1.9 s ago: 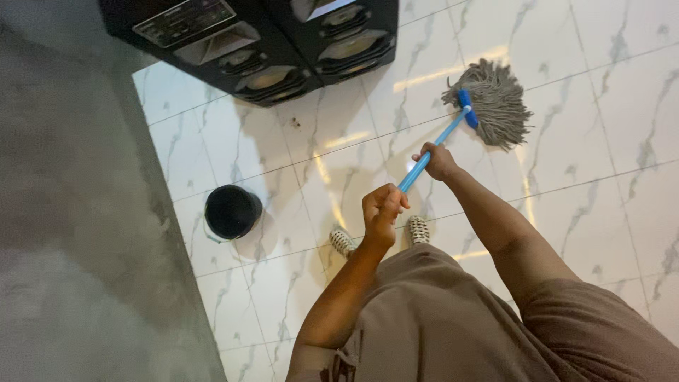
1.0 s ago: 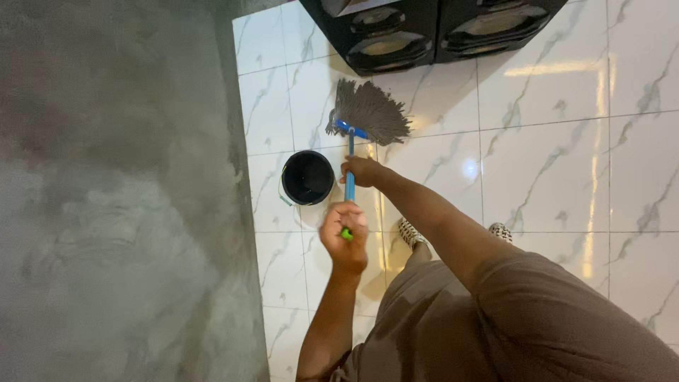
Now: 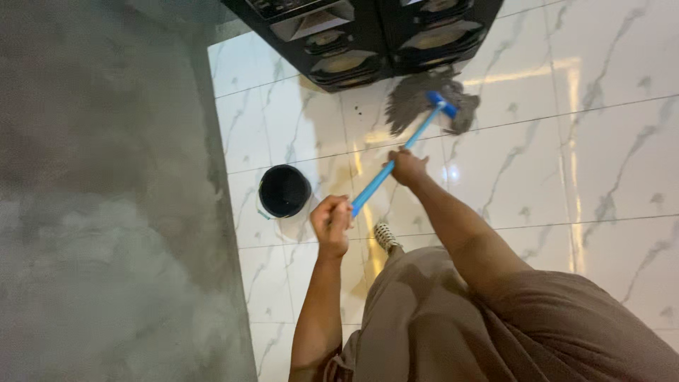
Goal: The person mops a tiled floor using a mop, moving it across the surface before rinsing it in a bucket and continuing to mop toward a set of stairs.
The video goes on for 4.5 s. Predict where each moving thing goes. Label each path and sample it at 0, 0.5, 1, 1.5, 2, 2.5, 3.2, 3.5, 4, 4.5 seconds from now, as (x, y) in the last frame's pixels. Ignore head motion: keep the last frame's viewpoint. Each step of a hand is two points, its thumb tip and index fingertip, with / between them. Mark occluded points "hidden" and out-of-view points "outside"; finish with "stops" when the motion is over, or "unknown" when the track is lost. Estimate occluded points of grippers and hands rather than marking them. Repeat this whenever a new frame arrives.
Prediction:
string mop with blue handle: (440, 106) (561, 120) (483, 109) (353, 127) (309, 158) (361, 119) (477, 89) (553, 96) (579, 94) (480, 97)
left hand: (343, 205)/(350, 204) (483, 181)/(488, 176) (473, 227)/(465, 228) (340, 235)/(344, 237) (253, 253)/(220, 233) (296, 215)/(273, 188) (398, 173)/(387, 140) (474, 160)/(463, 135) (530, 167)/(532, 164) (369, 205)/(385, 184)
right hand: (385, 167)/(392, 162) (475, 163)/(489, 147) (434, 176)/(445, 169) (354, 192)/(356, 184) (311, 208)/(312, 206) (339, 179)/(346, 170) (417, 149)/(426, 145) (469, 145)/(481, 142) (499, 127)/(493, 121) (400, 177)/(386, 145)

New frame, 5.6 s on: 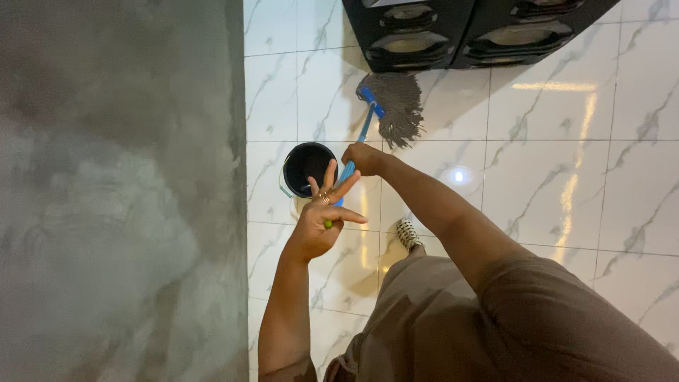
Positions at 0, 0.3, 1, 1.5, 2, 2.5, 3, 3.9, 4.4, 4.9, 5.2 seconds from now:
string mop with blue handle: (372, 106) (411, 106) (522, 93) (609, 83) (478, 84) (356, 110) (386, 97) (519, 85) (582, 65) (490, 80) (428, 101)
left hand: (340, 221)/(364, 224) (342, 209)/(363, 210) (445, 183)/(474, 179) (513, 156)/(543, 144) (410, 174)/(436, 143) (319, 199)/(320, 167) (302, 201)/(309, 181) (423, 145)/(438, 116) (500, 144)/(527, 126) (434, 161)/(444, 138) (392, 174)/(401, 157)
right hand: (352, 171)/(352, 167) (367, 163)/(368, 162) (452, 152)/(455, 152) (502, 142)/(520, 104) (420, 153)/(413, 152) (340, 178)/(341, 176) (347, 176)/(349, 172) (441, 146)/(446, 145) (480, 134)/(477, 121) (420, 153)/(424, 149) (383, 172)/(387, 169)

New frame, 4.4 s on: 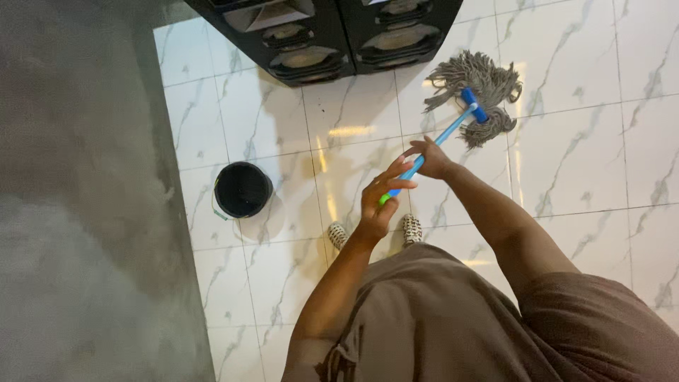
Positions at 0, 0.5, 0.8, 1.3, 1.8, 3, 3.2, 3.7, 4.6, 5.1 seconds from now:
string mop with blue handle: (472, 107) (389, 129) (334, 153) (319, 159) (365, 116) (490, 105) (452, 101) (336, 115) (357, 123) (364, 118)
left hand: (392, 201)/(411, 183) (312, 237)/(325, 209) (277, 251)/(285, 232) (226, 267)/(233, 254) (279, 222)/(291, 214) (401, 162)/(414, 164) (371, 170)/(387, 163) (277, 211)/(301, 184) (329, 261)/(346, 249) (329, 232)/(345, 221)
right hand: (407, 167)/(403, 155) (351, 192)/(355, 188) (316, 216)/(319, 212) (297, 223)/(296, 221) (335, 186)/(337, 185) (413, 159)/(418, 136) (387, 160)/(391, 131) (309, 180)/(310, 173) (351, 208)/(355, 204) (350, 194)/(354, 188)

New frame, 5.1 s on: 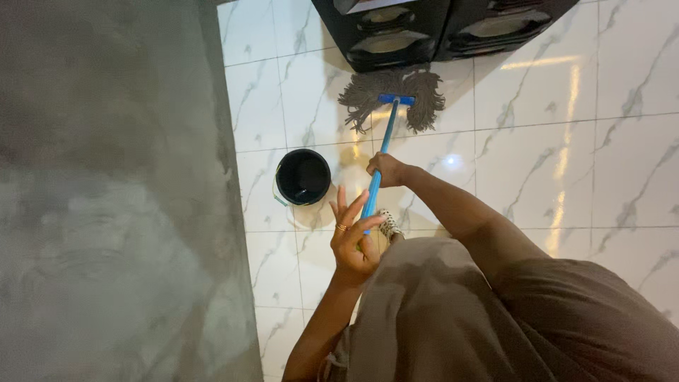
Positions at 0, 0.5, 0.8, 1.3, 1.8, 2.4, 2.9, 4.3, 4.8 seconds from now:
string mop with blue handle: (396, 102) (433, 98) (493, 83) (517, 76) (406, 78) (307, 104) (372, 88) (561, 80) (499, 84)
left hand: (363, 228)/(382, 217) (379, 194)/(396, 173) (413, 172)/(431, 150) (451, 163)/(473, 143) (325, 180)/(342, 157) (254, 191)/(267, 174) (282, 180)/(296, 169) (481, 133)/(505, 113) (358, 176)/(372, 168)
right hand: (376, 183)/(380, 176) (397, 166)/(403, 160) (432, 151)/(439, 145) (440, 143)/(440, 113) (359, 150)/(360, 149) (302, 166)/(305, 161) (334, 154)/(341, 150) (486, 113)/(484, 103) (395, 168)/(390, 125)

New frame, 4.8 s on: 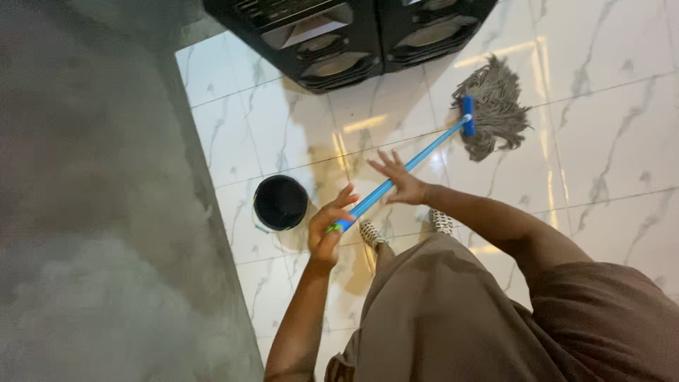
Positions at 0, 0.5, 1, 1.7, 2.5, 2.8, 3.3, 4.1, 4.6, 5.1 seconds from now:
string mop with blue handle: (467, 118) (352, 150) (316, 140) (439, 80) (433, 78) (361, 108) (280, 142) (358, 122) (442, 114) (478, 110)
left hand: (341, 230)/(353, 220) (290, 266)/(295, 238) (251, 251)/(263, 238) (334, 205)/(344, 191) (357, 197)/(380, 180) (292, 231)/(305, 201) (224, 240)/(220, 211) (279, 226)/(263, 191) (347, 194)/(344, 158) (376, 197)/(384, 183)
right hand: (382, 203)/(370, 161) (309, 223)/(304, 215) (285, 209)/(291, 200) (369, 170)/(376, 162) (377, 163)/(373, 149) (325, 193)/(326, 185) (276, 210)/(284, 201) (326, 194)/(337, 185) (385, 172)/(391, 169) (414, 172)/(406, 157)

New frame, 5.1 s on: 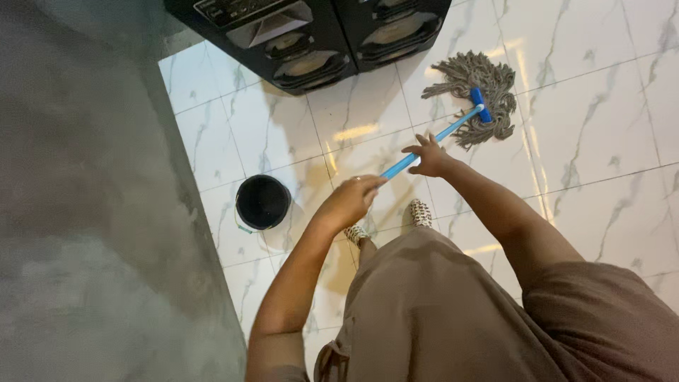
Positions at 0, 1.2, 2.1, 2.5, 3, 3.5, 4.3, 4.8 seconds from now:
string mop with blue handle: (478, 108) (335, 150) (337, 120) (356, 144) (356, 104) (351, 91) (360, 147) (372, 159)
left hand: (373, 191)/(382, 178) (291, 330)/(283, 295) (376, 253)/(381, 252) (395, 240)/(419, 217) (394, 242)/(417, 223) (375, 200)/(385, 201) (426, 199)/(448, 200) (417, 233)/(431, 233)
right hand: (412, 170)/(406, 154) (324, 257)/(322, 255) (349, 203)/(355, 196) (361, 198)/(370, 195) (368, 176)/(372, 171) (355, 158)/(363, 152) (381, 198)/(391, 189) (378, 189)/(386, 188)

